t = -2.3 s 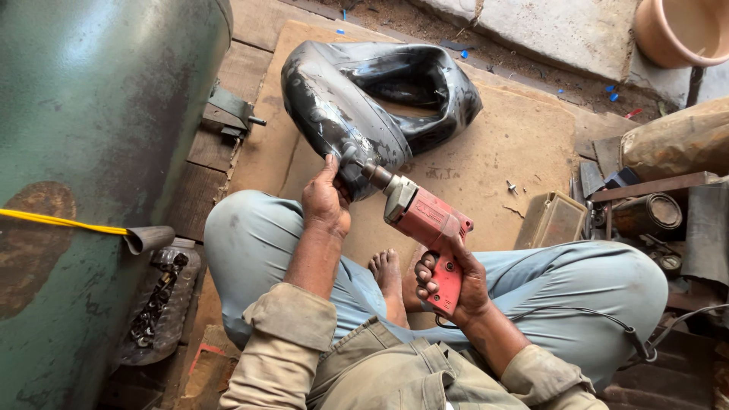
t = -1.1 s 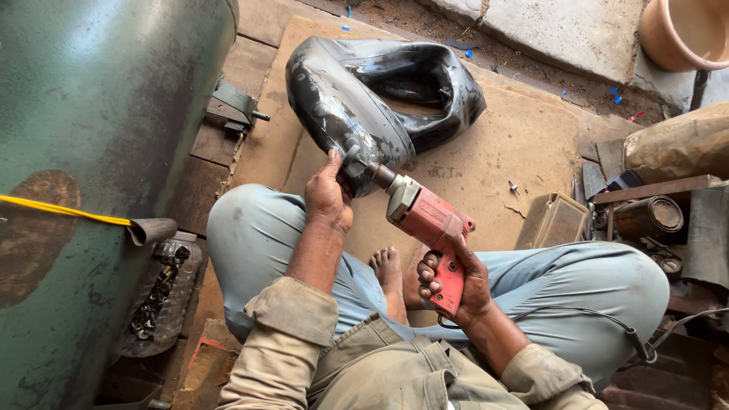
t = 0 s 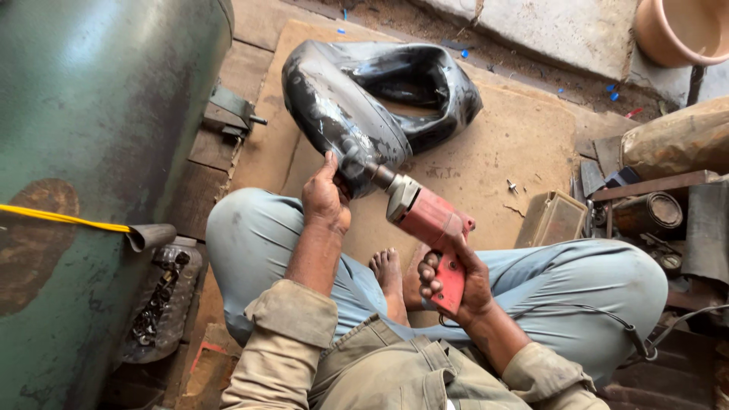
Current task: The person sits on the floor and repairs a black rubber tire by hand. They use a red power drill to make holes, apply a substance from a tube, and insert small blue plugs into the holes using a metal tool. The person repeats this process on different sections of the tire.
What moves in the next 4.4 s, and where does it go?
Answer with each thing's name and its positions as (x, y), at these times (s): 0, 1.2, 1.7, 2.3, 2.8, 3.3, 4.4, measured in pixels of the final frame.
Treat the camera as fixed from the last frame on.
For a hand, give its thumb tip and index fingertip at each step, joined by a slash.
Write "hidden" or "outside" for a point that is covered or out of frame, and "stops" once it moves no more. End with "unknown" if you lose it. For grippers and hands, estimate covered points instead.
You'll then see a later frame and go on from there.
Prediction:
black rubber inner tube: (370, 110) (373, 112) (371, 112) (369, 109) (374, 112) (379, 106) (404, 101)
red power drill: (432, 222) (437, 227) (427, 226) (431, 223) (444, 232) (697, 199) outside
right hand: (462, 239)/(434, 254) (467, 241)/(440, 259) (458, 239)/(431, 261) (462, 236)/(434, 259) (478, 245)/(448, 265) (707, 226)/(668, 210) outside/(687, 305)

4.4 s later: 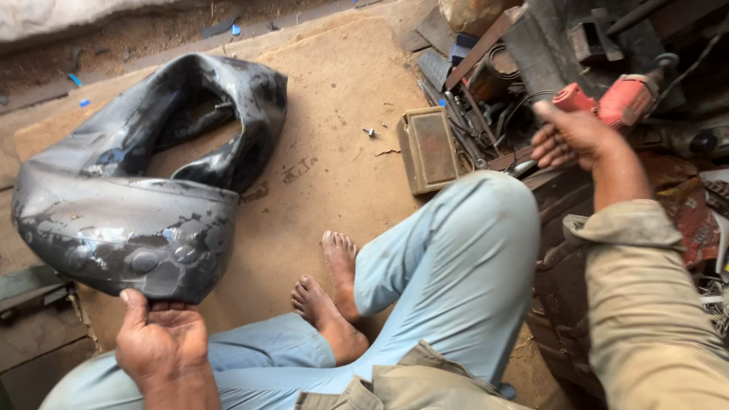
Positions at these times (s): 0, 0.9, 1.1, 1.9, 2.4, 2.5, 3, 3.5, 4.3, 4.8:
black rubber inner tube: (148, 182) (91, 168) (95, 182) (103, 189) (120, 210) (138, 214) stops
tan hinged tool box: (428, 150) (401, 152) (378, 174) (330, 164) (332, 177) stops
red and silver glue tube: hidden hidden hidden (341, 180) (342, 173) (331, 162) (161, 274) (168, 271) (158, 275) (175, 268)
left hand: (122, 292)/(140, 270) (94, 273)/(120, 255) (98, 277)/(116, 256) (96, 288)/(121, 267) (90, 325)/(145, 295) (91, 324)/(148, 284) (99, 323)/(135, 289) (130, 306)/(155, 280) (142, 294)/(166, 266) (131, 300)/(161, 267)
right hand: (544, 97)/(536, 141) (389, 177)/(435, 139) (378, 202)/(411, 154) (359, 177)/(356, 173) (349, 171)/(354, 161) (336, 168)/(347, 153) (172, 270)/(166, 256) (153, 231)/(188, 238) (135, 272)/(155, 257) (157, 230)/(151, 221)

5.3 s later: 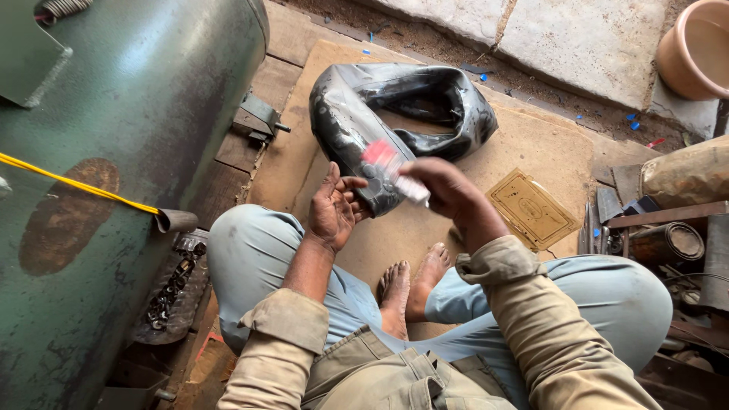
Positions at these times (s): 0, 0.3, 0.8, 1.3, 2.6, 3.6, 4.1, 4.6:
black rubber inner tube: (390, 129) (389, 128) (385, 126) (385, 126) (388, 129) (382, 116) stops
red and silver glue tube: (393, 171) (417, 149) (407, 154) (404, 157) (403, 161) (377, 169) (377, 168) (379, 194)
left hand: (330, 165)/(362, 180) (351, 180)/(338, 161) (364, 196)/(341, 166) (364, 196)/(349, 165) (366, 197)/(346, 167) (386, 175)/(380, 154) (381, 163)/(384, 161) (384, 202)/(343, 148)
right hand: (407, 165)/(399, 174) (412, 158)/(418, 150) (403, 157)/(406, 154) (400, 160)/(404, 162) (401, 160)/(403, 163) (400, 169)/(399, 188) (442, 170)/(423, 173) (405, 172)/(398, 165)

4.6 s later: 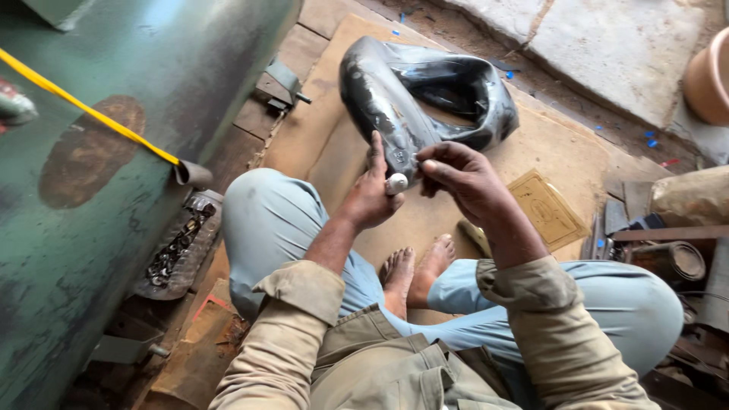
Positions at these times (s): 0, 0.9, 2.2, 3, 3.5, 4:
red and silver glue tube: (395, 184) (394, 193) (466, 141) (426, 150) stops
left hand: (399, 194)/(367, 130) (395, 196)/(370, 135) (390, 175)/(391, 152) (388, 175)/(388, 156) stops
right hand: (431, 167)/(424, 158) (393, 185)/(413, 185) (432, 157)/(438, 152) (412, 155)/(415, 159) stops

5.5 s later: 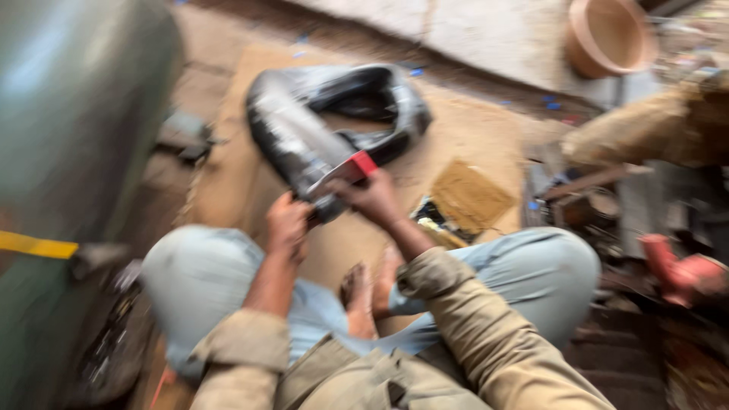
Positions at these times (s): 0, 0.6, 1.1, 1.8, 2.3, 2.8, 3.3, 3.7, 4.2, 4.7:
black rubber inner tube: (327, 128) (325, 131) (322, 132) (325, 132) (324, 131) (325, 130) (333, 128) (339, 113) (359, 103) (346, 99)
red and silver glue tube: (345, 174) (338, 173) (349, 169) (348, 166) (350, 161) (352, 160) (464, 151) (449, 207) hidden hidden
left hand: (311, 205)/(310, 196) (311, 205)/(312, 190) (308, 206)/(307, 185) (310, 205)/(309, 185) (309, 205)/(309, 184) (310, 205)/(310, 186) (313, 207)/(312, 191) (322, 197)/(319, 183) (326, 192)/(325, 174) (324, 193)/(321, 171)
right hand: (331, 184)/(335, 178) (328, 184)/(333, 183) (339, 179)/(343, 181) (337, 175)/(340, 174) (339, 171)/(341, 171) (338, 171)/(341, 171) (459, 162)/(471, 147) (462, 218)/(461, 210) (427, 206)/(428, 200) (429, 196)/(432, 196)

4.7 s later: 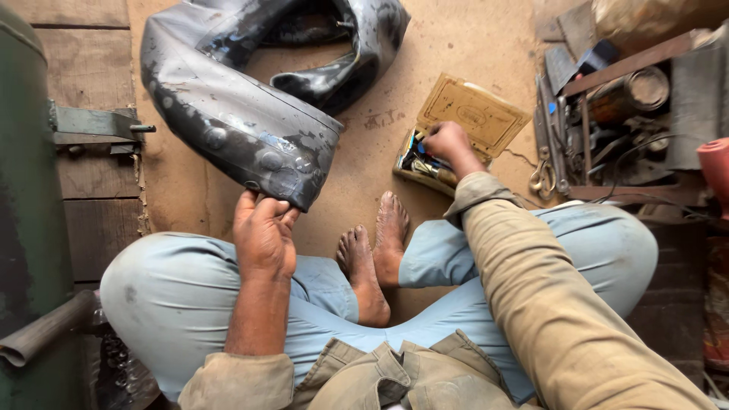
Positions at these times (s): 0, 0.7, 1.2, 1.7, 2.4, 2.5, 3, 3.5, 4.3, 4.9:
black rubber inner tube: (264, 89) (244, 137) stops
small black and blue rubber patch: (420, 147) (338, 183) (332, 204) (324, 209) (323, 210) (322, 210) (317, 210) (319, 210) stops
left hand: (283, 205)/(272, 177) (317, 217)/(281, 181) (318, 217)/(270, 177) (316, 222)/(267, 180) (317, 224)/(267, 178) (317, 223)/(267, 179) (311, 222)/(270, 179) (316, 217)/(272, 179) (308, 219)/(282, 179) (310, 222)/(276, 179)
right hand: (425, 142)/(429, 139) (344, 178)/(337, 172) (337, 202)/(328, 189) (331, 204)/(320, 196) (331, 206)/(320, 197) (329, 206)/(320, 197) (324, 210)/(315, 201) (320, 210)/(321, 207) (320, 204)/(325, 201) (351, 255)/(347, 253)

